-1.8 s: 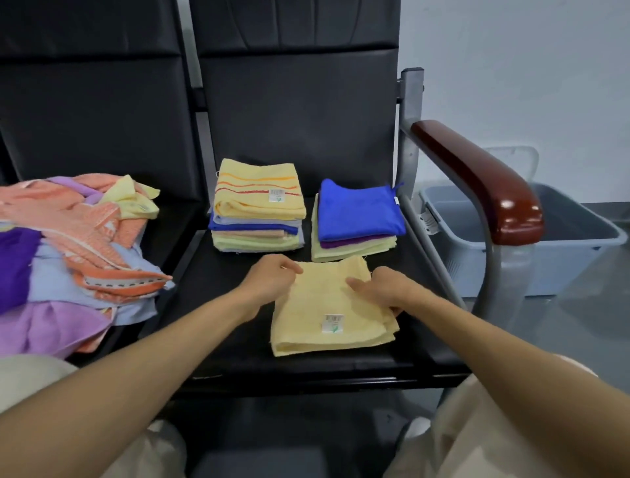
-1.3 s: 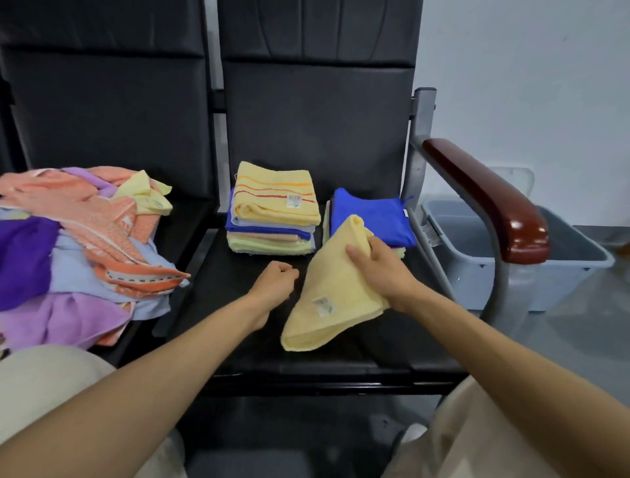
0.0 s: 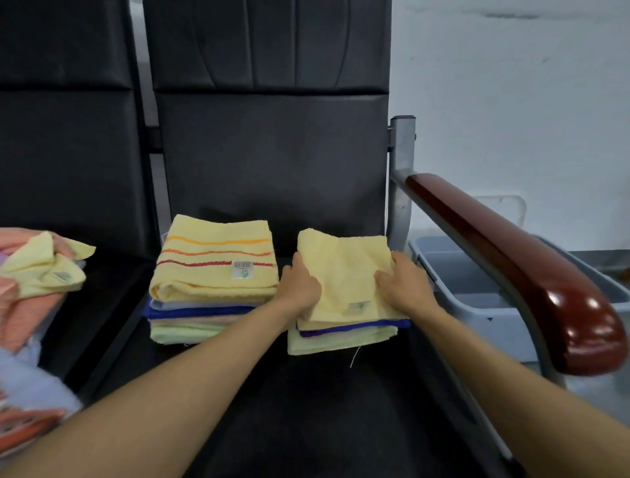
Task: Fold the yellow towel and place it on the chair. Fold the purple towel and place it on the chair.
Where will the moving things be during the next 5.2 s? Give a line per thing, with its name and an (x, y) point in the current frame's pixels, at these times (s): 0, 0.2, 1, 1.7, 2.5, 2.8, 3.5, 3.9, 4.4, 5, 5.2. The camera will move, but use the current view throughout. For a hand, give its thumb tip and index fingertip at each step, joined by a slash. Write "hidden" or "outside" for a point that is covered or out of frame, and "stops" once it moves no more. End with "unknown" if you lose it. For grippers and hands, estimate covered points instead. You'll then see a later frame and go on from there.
plain yellow towel: (345, 278) (337, 280) (361, 275) stops
dark purple towel: hidden hidden outside outside outside outside (19, 469) hidden (174, 379) (181, 428) outside
left hand: (309, 276)/(299, 252) (289, 302)/(297, 268) outside outside outside outside outside unknown
right hand: (383, 270)/(386, 259) (380, 290)/(373, 271) outside outside outside outside unknown

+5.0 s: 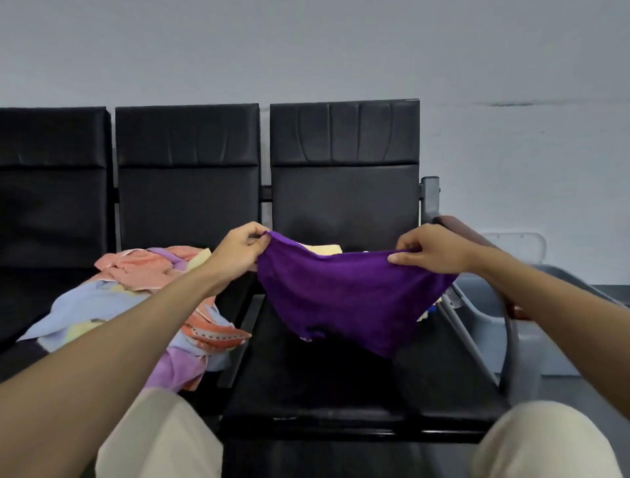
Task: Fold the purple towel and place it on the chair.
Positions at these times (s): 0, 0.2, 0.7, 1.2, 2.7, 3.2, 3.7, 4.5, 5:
dark purple towel: (349, 294) (349, 359) (335, 351) (334, 362) (337, 331) (331, 353) (344, 354) (393, 360) (382, 355)
left hand: (268, 236)/(276, 240) (276, 322)/(283, 328) (266, 327)/(274, 325) (306, 346)/(308, 321) (285, 299)/(286, 298) (277, 330)/(259, 341) (285, 343)/(273, 346) (412, 344)/(408, 352) (334, 328)/(344, 326)
right hand: (387, 257)/(402, 266) (395, 333)/(400, 339) (377, 329)/(382, 333) (351, 347)/(351, 336) (382, 297)/(383, 301) (390, 341)/(409, 349) (398, 352)/(412, 354) (418, 348)/(410, 354) (383, 339)/(396, 334)

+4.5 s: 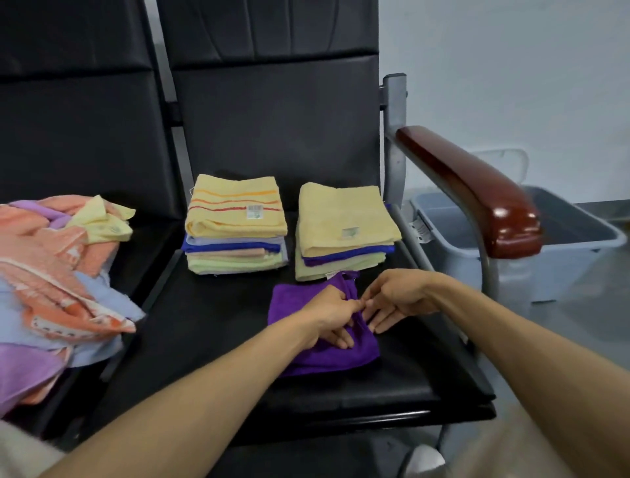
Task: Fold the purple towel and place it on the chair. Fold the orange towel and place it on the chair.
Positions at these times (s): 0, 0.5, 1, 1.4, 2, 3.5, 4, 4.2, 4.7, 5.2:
dark purple towel: (320, 335) (322, 323) (312, 266) (336, 240) (355, 232) (386, 215) stops
orange leaf-patterned towel: (44, 276) (44, 276) (44, 276) (44, 276) (44, 276) (42, 261) (74, 297) (85, 307) (84, 298) (131, 195)
left hand: (359, 301)/(355, 311) (252, 291)/(267, 286) (268, 279)/(285, 290) (278, 211)/(280, 206) (313, 211)/(310, 187) outside outside outside/(4, 265) outside outside
right hand: (369, 304)/(358, 313) (323, 298)/(342, 288) (289, 211)/(283, 227) (347, 197)/(349, 192) (369, 211)/(378, 198) (25, 247)/(21, 254) (1, 289)/(26, 302) (52, 238)/(66, 254) (77, 216)/(62, 226) (88, 34)/(97, 30)

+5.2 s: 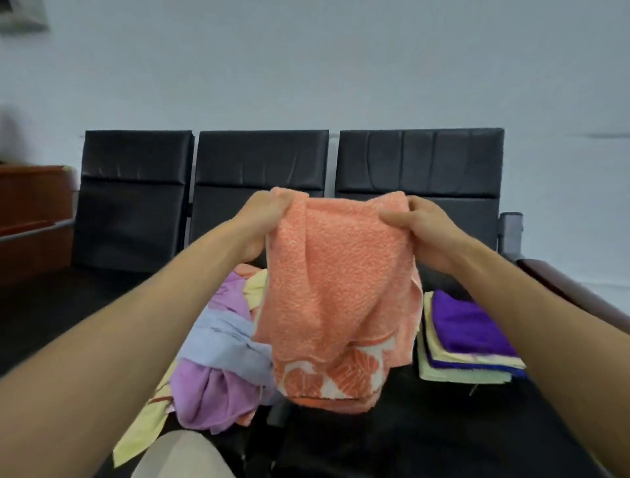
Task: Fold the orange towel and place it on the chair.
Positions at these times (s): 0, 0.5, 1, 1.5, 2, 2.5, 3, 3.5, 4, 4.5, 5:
orange leaf-patterned towel: (340, 291) (397, 304) (400, 308) (395, 319) (398, 332) (387, 316) (399, 304) (403, 300) (422, 306) (394, 371) (401, 407)
left hand: (295, 194)/(307, 204) (332, 198)/(314, 207) (302, 207)/(305, 207) (309, 198)/(314, 197) (312, 198)/(313, 201) (296, 204)/(299, 211) (316, 206)/(313, 200) (318, 206)/(312, 201) (308, 195)/(306, 213) (328, 285)/(331, 292) (328, 381)/(327, 382)
right hand: (377, 218)/(372, 212) (508, 220)/(512, 203) (545, 237)/(518, 213) (513, 261)/(503, 251) (501, 295)/(508, 302) (527, 239)/(524, 246) (519, 223)/(523, 204) (542, 212)/(546, 215) (567, 180)/(590, 217) (491, 301)/(494, 307) (497, 388)/(497, 383)

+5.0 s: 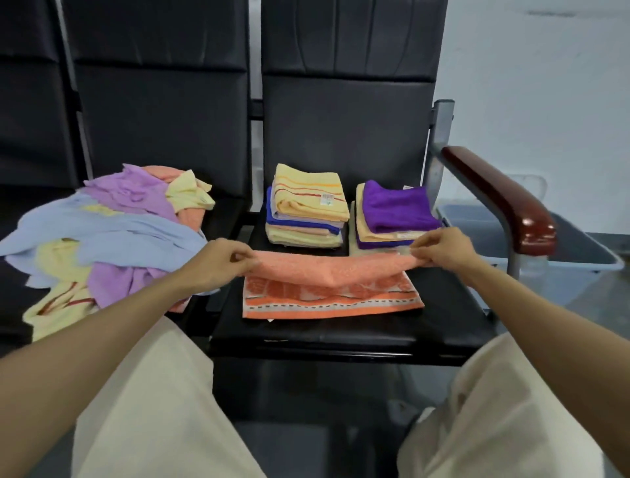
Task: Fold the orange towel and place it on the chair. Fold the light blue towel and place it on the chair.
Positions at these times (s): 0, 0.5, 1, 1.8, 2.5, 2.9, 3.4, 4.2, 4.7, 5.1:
orange leaf-patterned towel: (333, 281) (329, 289) (326, 289) (354, 302) (351, 291) (351, 266) (361, 230) (388, 211) (395, 205) (394, 200)
left hand: (259, 262)/(259, 263) (254, 272)/(248, 268) (264, 262)/(261, 261) (356, 245)/(359, 246) (329, 275)/(333, 265) (330, 264)/(336, 271) (350, 221)/(342, 215) (384, 205)/(373, 188) (334, 200)/(339, 194) (229, 202)/(242, 202)
right hand: (412, 254)/(412, 250) (403, 277)/(412, 288) (386, 280)/(389, 283) (387, 247)/(380, 268) (367, 267)/(378, 268) (372, 235)/(368, 231) (386, 236)/(390, 210) (419, 205)/(420, 198) (385, 193)/(384, 177) (300, 194)/(300, 187)

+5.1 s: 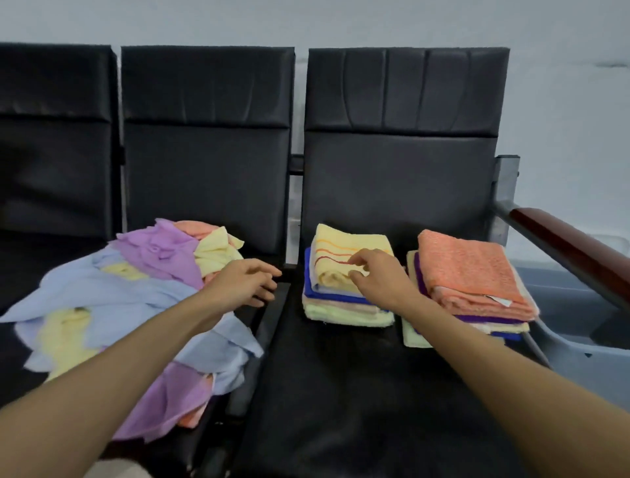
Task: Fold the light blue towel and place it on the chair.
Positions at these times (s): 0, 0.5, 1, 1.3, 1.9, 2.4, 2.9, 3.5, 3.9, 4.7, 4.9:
light blue towel: (128, 306) (167, 312) (175, 317) (205, 307) (178, 308) (185, 302) (272, 301) (357, 385) (347, 391) (358, 383) (350, 375)
left hand: (264, 277)/(279, 278) (138, 322)/(156, 308) (153, 301)/(159, 270) (180, 289)/(188, 278) (129, 318)/(130, 324) (138, 308)/(149, 303) (236, 261)/(225, 229) (343, 338)/(354, 322) (309, 333)/(292, 339) (315, 297)/(320, 309) (293, 291)/(295, 299)
right hand: (350, 269)/(348, 257) (214, 315)/(220, 302) (208, 285)/(203, 292) (253, 250)/(238, 255) (223, 312)/(231, 302) (194, 272)/(193, 289) (315, 211)/(290, 219) (420, 326)/(422, 346) (412, 345)/(408, 343) (430, 348)/(427, 354) (444, 337)/(439, 354)

